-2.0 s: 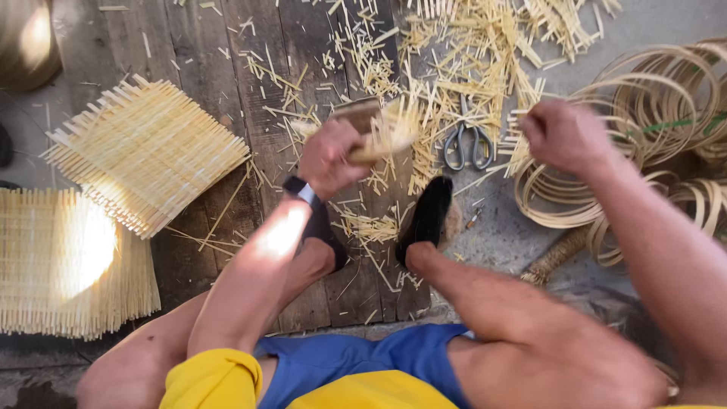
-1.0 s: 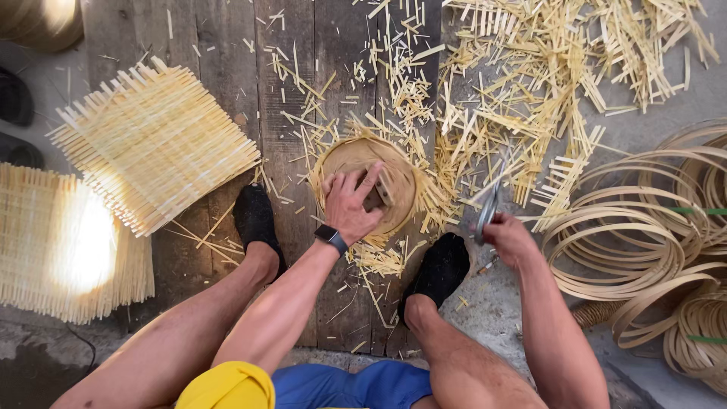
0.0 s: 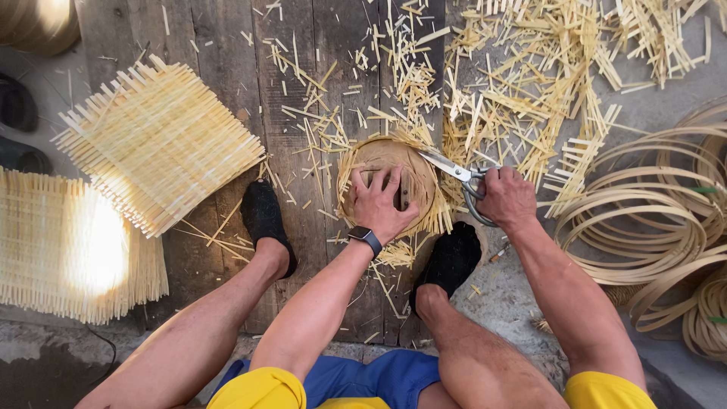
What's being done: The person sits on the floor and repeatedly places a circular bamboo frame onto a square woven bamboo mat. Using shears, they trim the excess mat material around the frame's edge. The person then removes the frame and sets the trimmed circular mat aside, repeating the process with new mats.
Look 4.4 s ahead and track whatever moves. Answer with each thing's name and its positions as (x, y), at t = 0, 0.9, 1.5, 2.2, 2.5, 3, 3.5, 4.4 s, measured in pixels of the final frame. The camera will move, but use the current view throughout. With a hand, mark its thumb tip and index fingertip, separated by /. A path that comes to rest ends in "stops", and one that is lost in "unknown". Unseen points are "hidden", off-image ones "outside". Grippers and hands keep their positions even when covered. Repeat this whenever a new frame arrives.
large metal shears: (463, 176) (465, 174) (446, 166) (462, 175) (451, 166) (447, 166) stops
round wooden mold with block handle: (389, 184) (390, 190) (398, 196) (392, 193) (392, 195) (390, 189) stops
left hand: (413, 205)/(398, 163) (410, 217)/(384, 158) (397, 232)/(415, 172) (390, 217)/(398, 164) (386, 220)/(407, 168) (413, 205)/(393, 174) (403, 217)/(405, 181) (413, 207)/(392, 152)
right hand: (480, 183)/(495, 181) (484, 183)/(498, 176) (466, 183)/(483, 170) (484, 182)/(493, 177) (467, 184)/(482, 168) (458, 186)/(480, 170) (459, 184)/(477, 175) (463, 186)/(479, 169)

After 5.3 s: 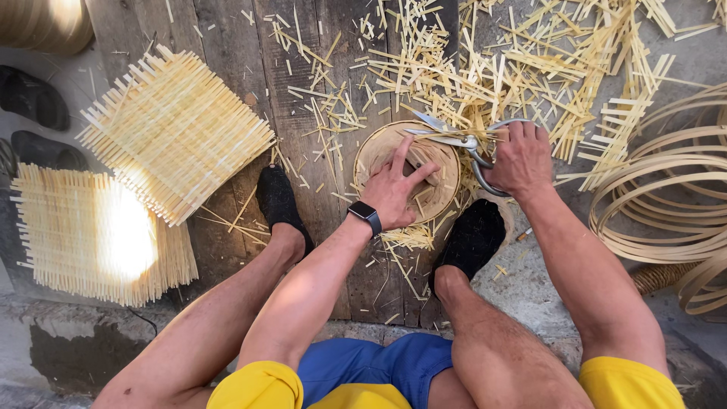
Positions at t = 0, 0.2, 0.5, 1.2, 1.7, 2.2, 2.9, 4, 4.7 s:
large metal shears: (466, 142) (482, 148) (469, 143) (551, 118) stops
round wooden mold with block handle: (407, 173) (405, 173) (406, 174) (412, 178) (422, 184) (413, 179) (411, 179) (404, 165) (430, 177)
round woven bamboo tray with rim: (407, 174) (405, 174) (406, 175) (411, 178) (422, 183) (413, 179) (411, 179) (402, 160) (428, 153)
left hand: (405, 213)/(435, 164) (399, 216)/(434, 170) (392, 214)/(435, 176) (422, 129)/(414, 118) (449, 134)/(447, 129) (377, 150)/(374, 150) (368, 195)/(379, 195) (365, 201)/(362, 185) (406, 166)/(407, 149)
right hand: (487, 161)/(508, 143) (500, 157)/(518, 157) (488, 162)/(510, 144) (489, 156)/(500, 156) (464, 164)/(468, 168) (457, 178)/(463, 178) (451, 195)/(450, 203) (458, 186)/(453, 176) (424, 199)/(448, 167)

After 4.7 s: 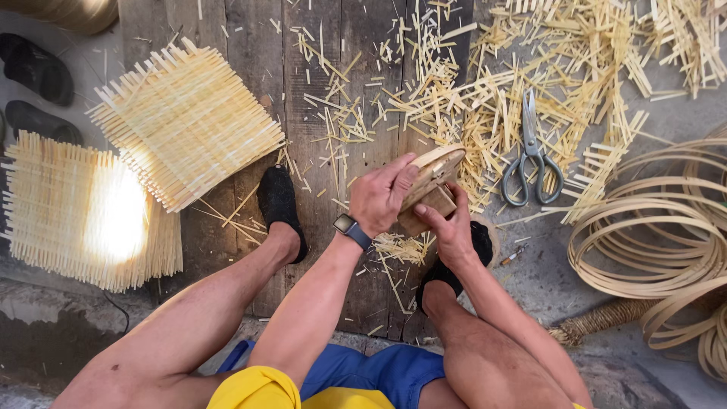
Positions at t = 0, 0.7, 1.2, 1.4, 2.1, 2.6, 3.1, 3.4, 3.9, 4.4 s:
round wooden mold with block handle: (427, 189) (477, 213) (409, 185) (396, 179) (397, 176) hidden hidden hidden hidden hidden
round woven bamboo tray with rim: (427, 166) outside hidden hidden hidden hidden hidden hidden hidden hidden
square woven bamboo mat: (186, 124) (186, 124) (186, 124) (186, 124) (217, 60) (402, 171) (392, 164) (397, 160) stops
thin bamboo hoop: hidden hidden hidden hidden hidden hidden hidden (682, 258) outside outside
left hand: (410, 174)/(410, 159) (345, 74)/(344, 65) (372, 166)/(366, 155) (325, 161)/(322, 144) (235, 131)/(236, 111) (365, 205)/(349, 178) (344, 175)/(336, 161) (321, 156)/(298, 140) (302, 140)/(283, 124) (305, 143)/(289, 129)
right hand: (420, 208)/(444, 182) (489, 231)/(501, 202) (460, 191)/(439, 181) (434, 198)/(427, 191) (470, 208)/(455, 205) (440, 190)/(446, 180) (480, 189)/(492, 185) (651, 230)/(671, 239) outside (673, 232)/(691, 235)

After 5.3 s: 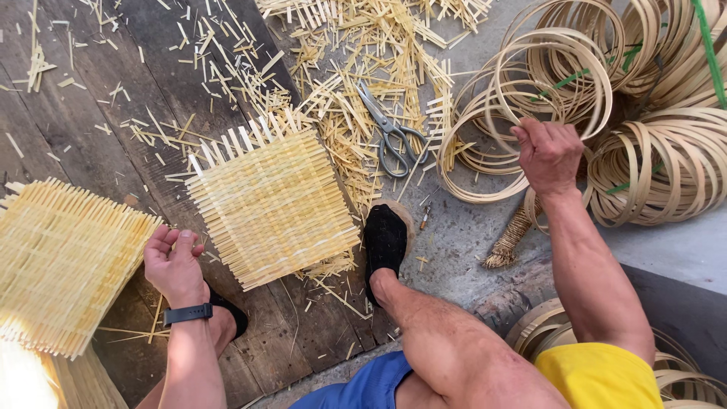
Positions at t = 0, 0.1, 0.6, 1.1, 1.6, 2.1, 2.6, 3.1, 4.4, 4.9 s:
square woven bamboo mat: (273, 203) (273, 203) (273, 203) (273, 203) (273, 203) (273, 203) (273, 203) (273, 203) (280, 184) (273, 194)
thin bamboo hoop: (553, 89) (545, 69) (314, 206) (284, 198) (268, 189) (286, 200) stops
left hand: (187, 233)/(167, 228) (188, 227)/(169, 222) (237, 166)/(262, 165) (185, 199)/(197, 199) (196, 215)/(204, 214) (237, 224)/(228, 215) (237, 223)/(230, 220) (238, 224)/(231, 221) (253, 156)/(250, 153) (254, 157)/(251, 156)
right hand: (511, 127)/(520, 128) (501, 131)/(513, 132) (391, 191)/(353, 177) (309, 150)/(293, 135) (313, 172)/(311, 162) (325, 183)/(330, 176) (324, 185)/(331, 178) (323, 186)/(329, 179) (280, 254)/(262, 222) (268, 195)/(257, 177)

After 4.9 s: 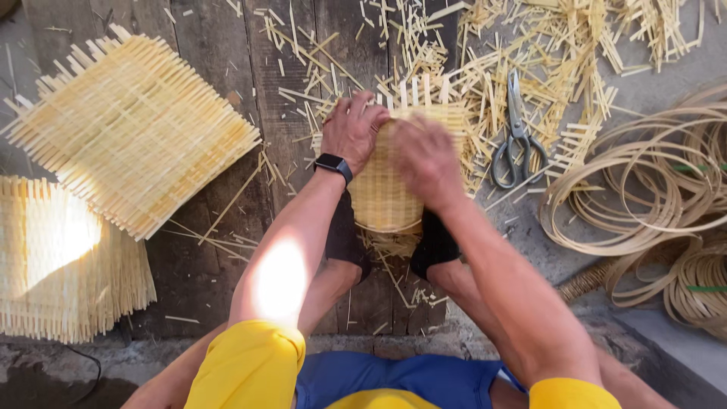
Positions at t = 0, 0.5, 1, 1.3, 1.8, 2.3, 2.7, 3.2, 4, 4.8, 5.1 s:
large metal shears: (517, 134) (517, 134) (517, 134) (517, 134) (517, 134) (517, 134) (517, 134) (509, 140) (556, 138) (492, 190) (495, 184)
round wooden mold with block handle: hidden hidden hidden hidden hidden hidden (441, 174) (377, 184) (383, 176) (384, 173) (384, 183)
square woven bamboo mat: (389, 165) (392, 172) (397, 177) (390, 176) (382, 180) (388, 170) (447, 168) (379, 181) (385, 178) (388, 173) (389, 187)
thin bamboo hoop: (390, 174) (392, 172) (397, 177) (389, 176) (382, 180) (388, 170) (441, 172) (377, 187) (382, 178) (384, 175) (384, 184)
heap of bamboo trimmings: (528, 62) (528, 62) (528, 62) (528, 62) (528, 62) (528, 62) (528, 62) (528, 62) (588, 38) (663, 44) (663, 44)
left hand: (390, 117)/(382, 113) (389, 106)/(382, 112) (393, 108)/(379, 124) (382, 107)/(371, 104) (340, 140)/(339, 148) (362, 146)/(345, 128) (442, 199)/(444, 186) (341, 231)/(349, 216) (388, 199)/(375, 147) (410, 191)/(370, 139) (399, 211)/(387, 154)
right hand: (387, 165)/(386, 142) (407, 115)/(407, 113) (429, 114)/(422, 137) (410, 103)/(408, 114) (345, 127)/(370, 128) (550, 150)/(568, 142) (539, 201)/(540, 196) (504, 180)/(527, 164) (534, 152)/(540, 157) (476, 205)/(496, 208) (469, 199)/(474, 203)

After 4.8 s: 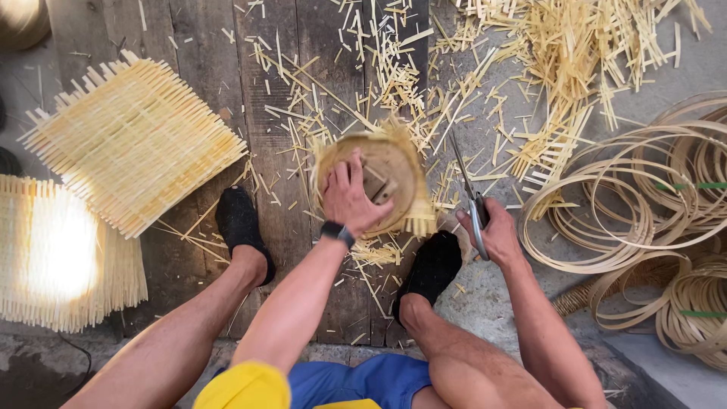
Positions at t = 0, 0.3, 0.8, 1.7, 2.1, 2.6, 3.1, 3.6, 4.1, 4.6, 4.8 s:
large metal shears: (473, 202) (469, 195) (450, 196) (453, 180) (442, 172) (439, 175) (449, 176) (451, 174) (449, 173) (451, 170) (441, 164)
round wooden mold with block handle: (368, 182) (370, 191) (370, 189) (381, 188) (384, 188) (383, 194) (382, 195) (382, 196) (382, 186) stops
square woven bamboo mat: (371, 182) (374, 195) (374, 194) (385, 193) (387, 193) (382, 200) (380, 198) (380, 198) (379, 187) stops
thin bamboo hoop: (368, 183) (370, 192) (370, 190) (381, 189) (384, 189) (383, 195) (381, 196) (381, 196) (382, 186) stops
left hand: (393, 200)/(354, 150) (384, 219)/(371, 164) (390, 211)/(367, 162) (398, 210)/(379, 156) (395, 216)/(384, 159) (387, 227)/(388, 166) (388, 216)/(383, 159) (373, 221)/(401, 171) (396, 218)/(355, 163) (394, 218)/(366, 155) (394, 222)/(375, 155)
right hand: (457, 216)/(479, 221) (446, 209)/(453, 213) (434, 217)/(452, 224) (473, 191)/(481, 186) (460, 187)/(476, 182) (464, 188)/(473, 178) (472, 185)/(482, 179) (469, 183)/(480, 177) (468, 184)/(478, 174) (473, 180)/(484, 176) (458, 180)/(476, 170)

